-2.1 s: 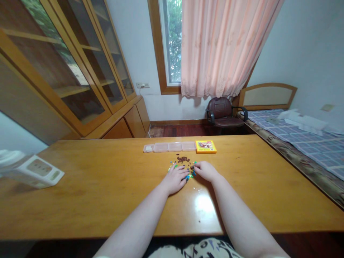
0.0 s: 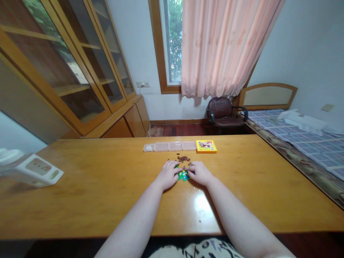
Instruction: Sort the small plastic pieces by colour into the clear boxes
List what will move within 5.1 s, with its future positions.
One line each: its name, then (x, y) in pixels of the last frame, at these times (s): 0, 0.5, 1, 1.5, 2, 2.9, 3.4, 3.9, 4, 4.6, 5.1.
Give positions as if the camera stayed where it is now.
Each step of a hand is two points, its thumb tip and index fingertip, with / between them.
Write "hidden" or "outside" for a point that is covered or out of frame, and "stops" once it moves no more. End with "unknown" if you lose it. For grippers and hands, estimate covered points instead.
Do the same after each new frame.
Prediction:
left hand: (177, 175)/(183, 170) (177, 170)/(181, 166) (181, 170)/(183, 162) (176, 169)/(179, 163) (182, 174)/(187, 169) (169, 161)/(170, 156) (163, 160)/(164, 156) stops
right hand: (188, 172)/(185, 171) (194, 164)/(192, 165) (189, 169)/(186, 163) (194, 166)/(190, 165) (188, 168)/(184, 168) (184, 160)/(182, 160) (180, 168)/(176, 159) (176, 168)/(174, 158) (176, 167)/(174, 157) (195, 168)/(195, 158) (202, 163)/(198, 158)

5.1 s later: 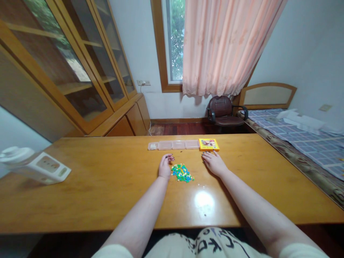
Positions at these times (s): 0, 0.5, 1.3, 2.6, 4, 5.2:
pile of green, blue and yellow plastic pieces: (182, 173) (182, 173) (182, 173) (182, 173) (181, 163) (183, 162)
left hand: (167, 158)/(170, 156) (167, 158)/(171, 156) (169, 158)/(172, 156) (170, 158)/(173, 157) (180, 155)/(181, 149) (177, 157)/(179, 155)
right hand: (204, 160)/(201, 156) (211, 155)/(209, 151) (199, 165)/(199, 157) (201, 168)/(213, 159) (181, 168)/(184, 154) (189, 160)/(184, 157)

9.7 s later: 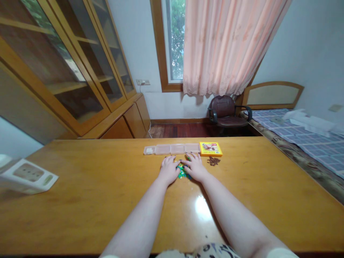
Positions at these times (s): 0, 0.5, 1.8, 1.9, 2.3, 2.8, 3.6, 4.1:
right hand: (184, 167)/(181, 161) (185, 166)/(182, 163) (187, 162)/(185, 164) (187, 162)/(184, 163) (184, 166)/(180, 162) (188, 160)/(186, 160) (187, 161)/(185, 166) (190, 159)/(186, 165)

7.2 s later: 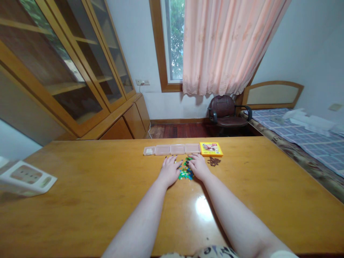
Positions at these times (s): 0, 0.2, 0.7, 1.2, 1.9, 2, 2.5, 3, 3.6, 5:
left hand: (178, 170)/(182, 162) (178, 171)/(182, 165) (174, 166)/(177, 166) (174, 167)/(177, 167) (176, 169)/(182, 169) (176, 169)/(181, 168) (176, 170)/(181, 171) (175, 168)/(178, 169) (173, 167)/(175, 168) (176, 172)/(183, 171)
right hand: (188, 162)/(186, 163) (187, 163)/(186, 165) (184, 167)/(181, 163) (186, 163)/(184, 162) (187, 163)/(184, 163) (186, 164)/(183, 166) (187, 162)/(185, 163) (183, 171)/(180, 171) (183, 171)/(180, 171) (186, 168)/(181, 165)

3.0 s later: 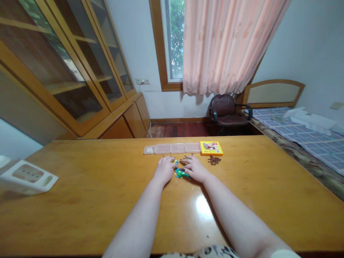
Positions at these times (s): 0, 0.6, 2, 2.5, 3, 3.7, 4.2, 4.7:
pile of green, blue and yellow plastic pieces: (181, 173) (181, 173) (182, 173) (183, 173) (182, 173) (186, 172) stops
left hand: (175, 167)/(178, 168) (173, 166)/(175, 167) (176, 171)/(183, 170) (173, 170)/(177, 163) (175, 173)/(181, 167) (175, 171)/(181, 170) (185, 175)/(188, 167) (188, 177)/(189, 166)
right hand: (183, 170)/(180, 170) (183, 170)/(180, 170) (186, 167)/(181, 164) (188, 163)/(185, 161) (187, 167)/(182, 164) (196, 158)/(192, 156) (194, 157)/(193, 164) (193, 157)/(193, 165)

